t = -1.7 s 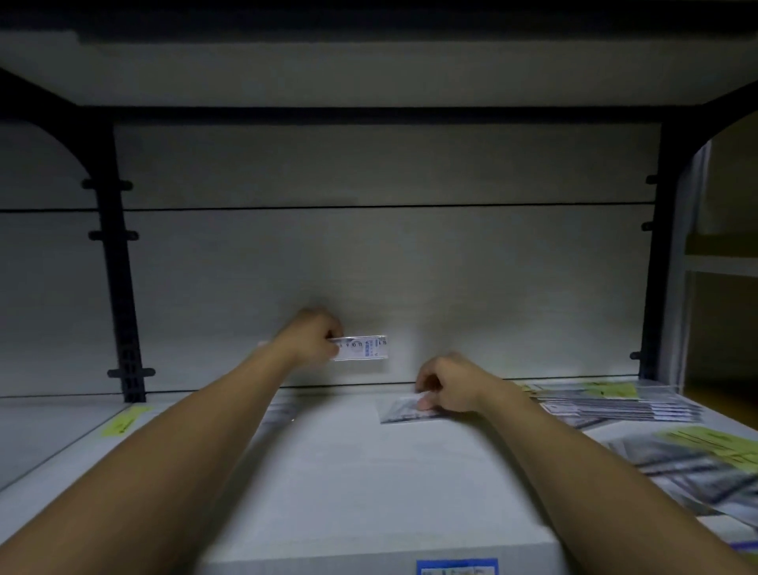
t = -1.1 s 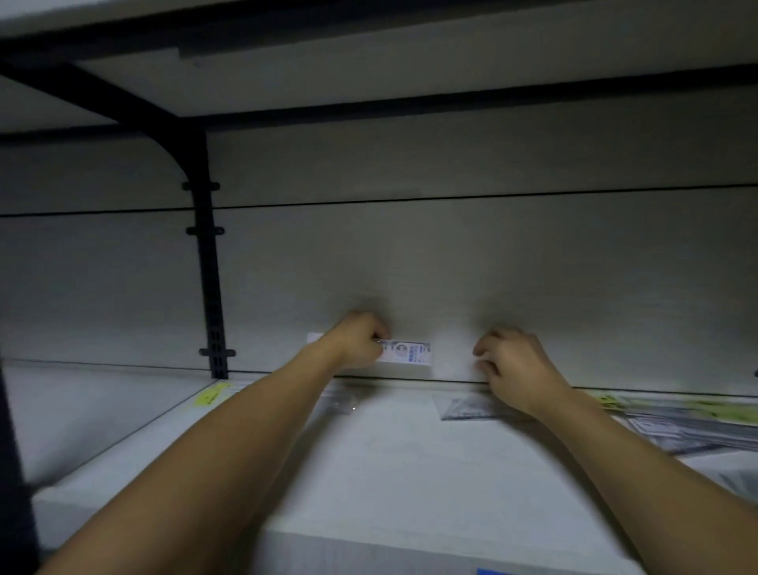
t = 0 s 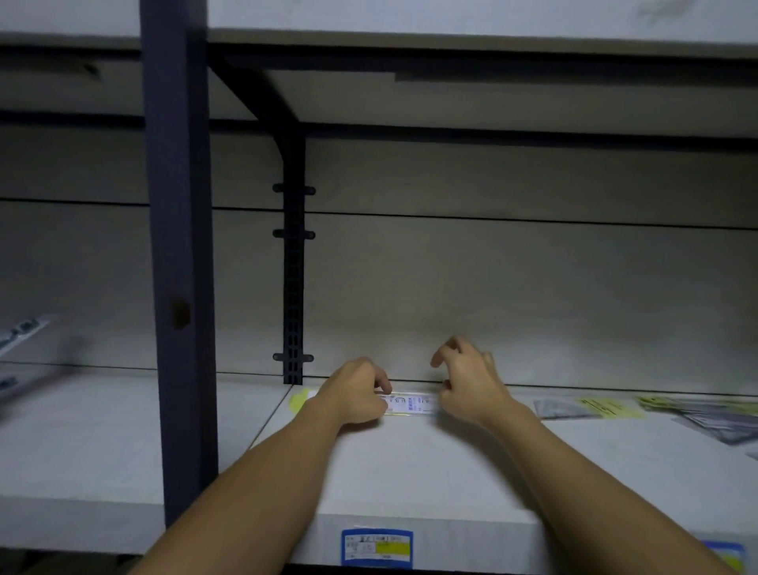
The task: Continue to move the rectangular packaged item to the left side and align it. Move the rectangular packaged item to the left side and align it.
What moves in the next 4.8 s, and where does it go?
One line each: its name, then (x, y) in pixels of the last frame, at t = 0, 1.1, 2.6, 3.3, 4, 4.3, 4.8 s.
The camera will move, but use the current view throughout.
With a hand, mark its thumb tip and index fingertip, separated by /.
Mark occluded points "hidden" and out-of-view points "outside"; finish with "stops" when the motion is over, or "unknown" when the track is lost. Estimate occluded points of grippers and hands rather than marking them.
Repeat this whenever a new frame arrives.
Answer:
clear packaged ruler with yellow label: hidden hidden (713, 396) (729, 402) (724, 400) (728, 390) (722, 380)
left hand: (378, 402)/(390, 392) (570, 390)/(576, 388) (677, 388)/(679, 386) (688, 392)/(683, 407) (684, 403)/(682, 401) (676, 377)/(674, 377) (668, 372)/(671, 375)
right hand: (450, 385)/(435, 362) (628, 407)/(597, 398) outside outside outside outside outside

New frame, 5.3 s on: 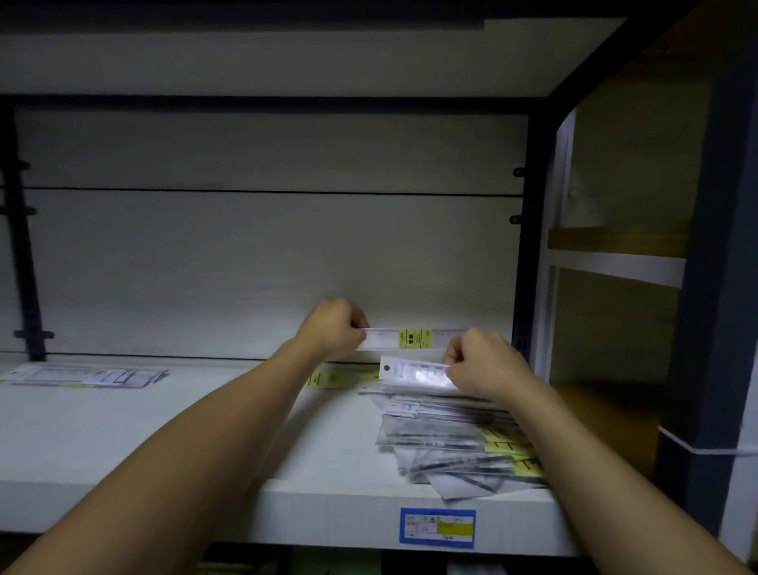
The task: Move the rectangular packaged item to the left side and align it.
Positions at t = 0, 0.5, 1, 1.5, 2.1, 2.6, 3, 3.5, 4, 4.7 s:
clear packaged ruler with yellow label: (415, 339) (289, 340) (229, 344) (196, 354) (115, 361) (108, 373) (92, 374) stops
packaged ruler on white card: (444, 376) (322, 355) (274, 348) (240, 349) (152, 358) (118, 348) (115, 358) (73, 381) (78, 386) (78, 386)
left hand: (356, 332)/(364, 336) (220, 333)/(229, 339) (164, 341)/(174, 339) (128, 348)/(139, 347) (38, 350)/(61, 351) (13, 359)/(48, 373) (33, 355)/(56, 357) (18, 354)/(56, 345) (35, 352)/(68, 340) (114, 383)/(130, 373)
right hand: (461, 370)/(450, 376) (332, 340)/(324, 340) (282, 336)/(273, 338) (245, 336)/(238, 342) (156, 342)/(148, 348) (113, 333)/(112, 335) (108, 350)/(108, 351) (64, 373)/(73, 367) (105, 357)/(103, 351) (219, 367)/(214, 351)

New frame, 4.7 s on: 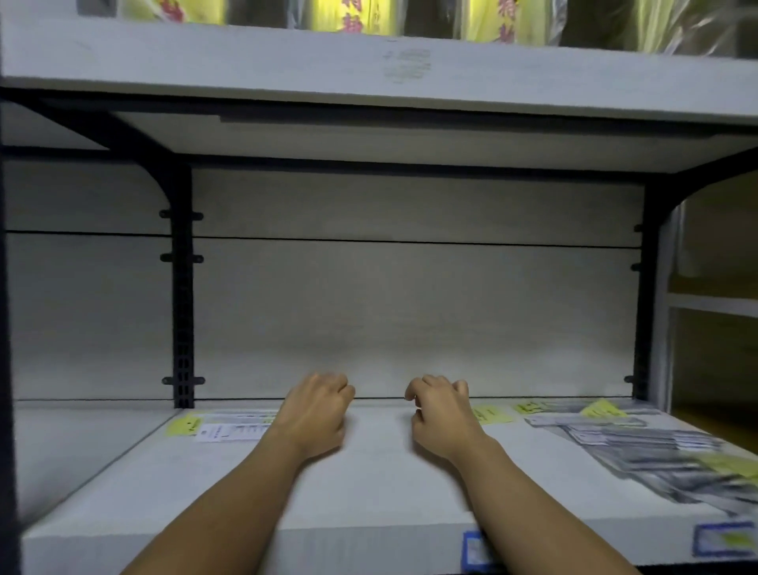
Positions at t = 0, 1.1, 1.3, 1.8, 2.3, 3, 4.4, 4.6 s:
clear packaged ruler with blue print: hidden hidden hidden hidden hidden hidden (587, 412) (587, 390)
left hand: (327, 427)/(334, 417) (394, 422)/(404, 410) (409, 416)/(419, 403) (518, 406)/(524, 395) (597, 405)/(578, 410) (566, 418)/(575, 412) (576, 412)/(574, 402) (572, 398)/(577, 393)
right hand: (426, 407)/(408, 392) (494, 423)/(467, 413) (502, 424)/(474, 409) (570, 411)/(545, 386) (639, 411)/(624, 400) (629, 420)/(621, 418) (631, 433)/(612, 427) (634, 427)/(619, 415)

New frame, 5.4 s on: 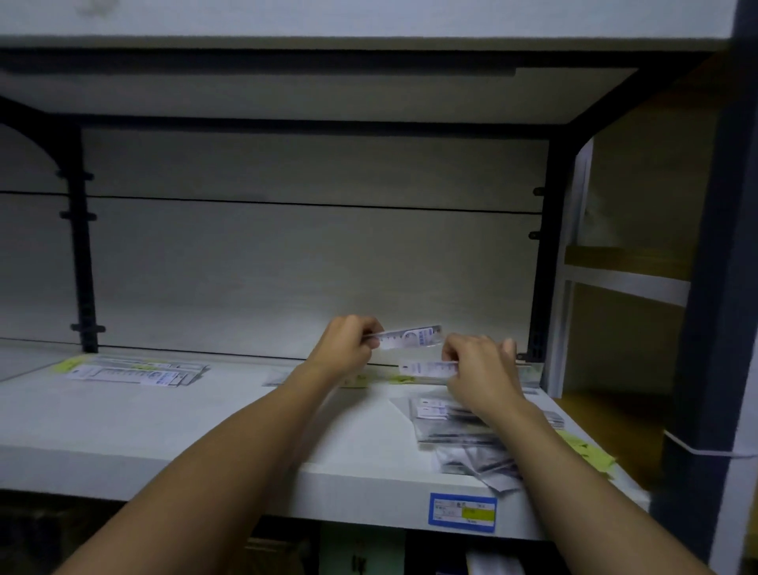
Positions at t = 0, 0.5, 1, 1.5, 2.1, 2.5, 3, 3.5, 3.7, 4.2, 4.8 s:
clear packaged ruler with blue print: (386, 340) (300, 353) (288, 368) (279, 372) (227, 375) (152, 357) (113, 361) (95, 374) hidden hidden hidden
packaged ruler on white card: (452, 371) (372, 373) (369, 391) (361, 389) (308, 401) (255, 382) (214, 348) (189, 346) (156, 373) (137, 381) (137, 381)
left hand: (369, 341)/(378, 340) (281, 347)/(291, 351) (271, 359)/(282, 363) (262, 363)/(273, 367) (216, 369)/(215, 376) (132, 350)/(142, 356) (88, 352)/(112, 360) (65, 337)/(99, 316) (47, 330)/(82, 309) (85, 340)/(114, 324) (173, 351)/(189, 334)
right hand: (465, 369)/(448, 358) (360, 364)/(345, 356) (356, 379)/(341, 375) (346, 379)/(330, 369) (289, 388)/(274, 385) (223, 371)/(207, 368) (173, 344)/(157, 339) (145, 342)/(128, 339) (114, 361)/(94, 362) (104, 355)/(110, 345) (194, 356)/(200, 346)

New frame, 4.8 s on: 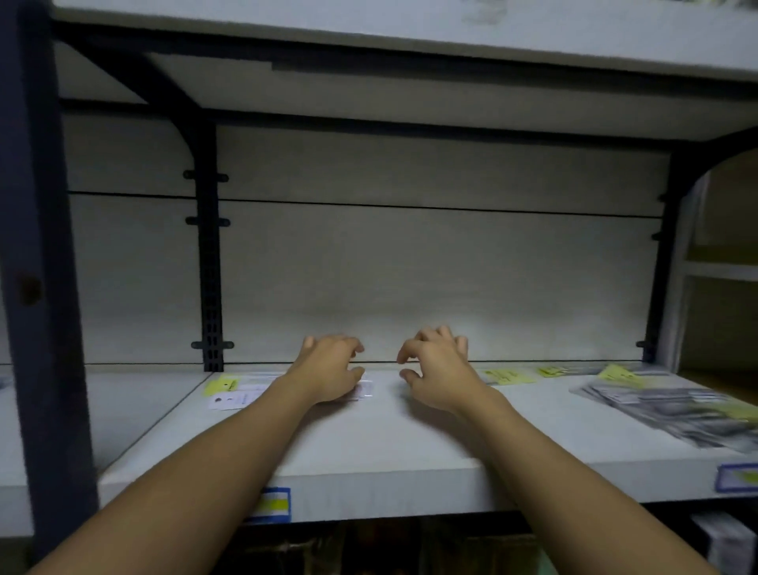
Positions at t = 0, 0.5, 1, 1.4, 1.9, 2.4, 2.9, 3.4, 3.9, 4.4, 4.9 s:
clear packaged ruler with yellow label: (598, 371) (598, 371) (598, 371) (598, 371) (600, 369) (603, 368) (605, 366) (610, 362) (639, 350) (615, 333) (559, 338)
packaged ruler on white card: hidden hidden hidden hidden hidden (652, 396) (653, 396) (664, 393) (679, 385) (673, 363) (628, 365)
left hand: (362, 362)/(363, 344) (452, 364)/(452, 350) (456, 367)/(456, 356) (464, 369)/(461, 360) (535, 351)/(531, 348) (582, 362)/(591, 365) (582, 366)/(578, 359) (585, 368)/(590, 353) (589, 356)/(595, 362) (570, 336)/(570, 335) (512, 334)/(515, 336)
right hand: (401, 364)/(397, 355) (475, 369)/(464, 360) (476, 372)/(464, 362) (491, 366)/(475, 360) (586, 342)/(563, 336) (654, 368)/(633, 371) (658, 398)/(648, 389) (663, 396)/(649, 380) (685, 374)/(661, 376) (677, 362)/(664, 361) (641, 358)/(617, 362)

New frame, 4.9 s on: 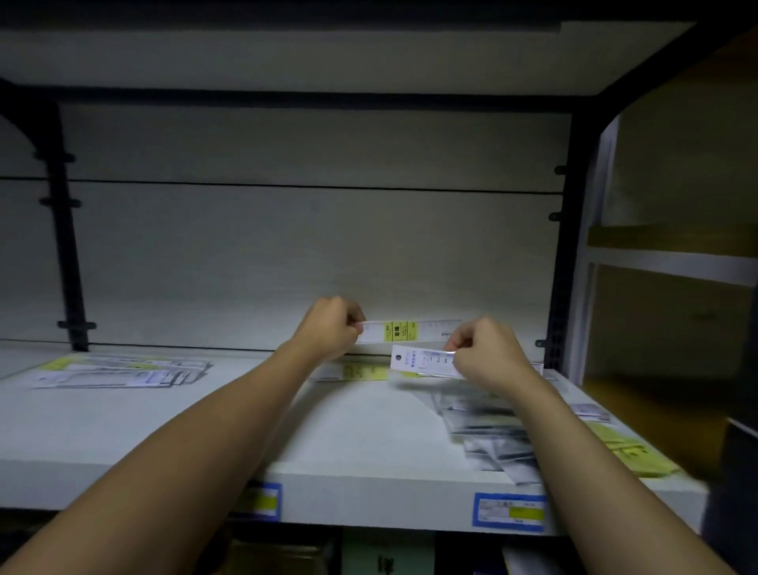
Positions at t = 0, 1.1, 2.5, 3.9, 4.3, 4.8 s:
clear packaged ruler with yellow label: (400, 331) (320, 347) (79, 343) (87, 359) (111, 364) (111, 364)
packaged ruler on white card: (456, 365) (355, 369) (148, 352) (54, 379) (67, 385) (67, 385)
left hand: (353, 325)/(360, 327) (290, 339)/(298, 342) (107, 336)/(113, 340) (92, 345)/(117, 335) (129, 348)/(141, 348) (180, 348)/(189, 335)
right hand: (474, 357)/(448, 361) (375, 366)/(355, 365) (197, 351)/(183, 347) (99, 360)/(111, 347) (134, 362)/(140, 348) (222, 343)/(216, 336)

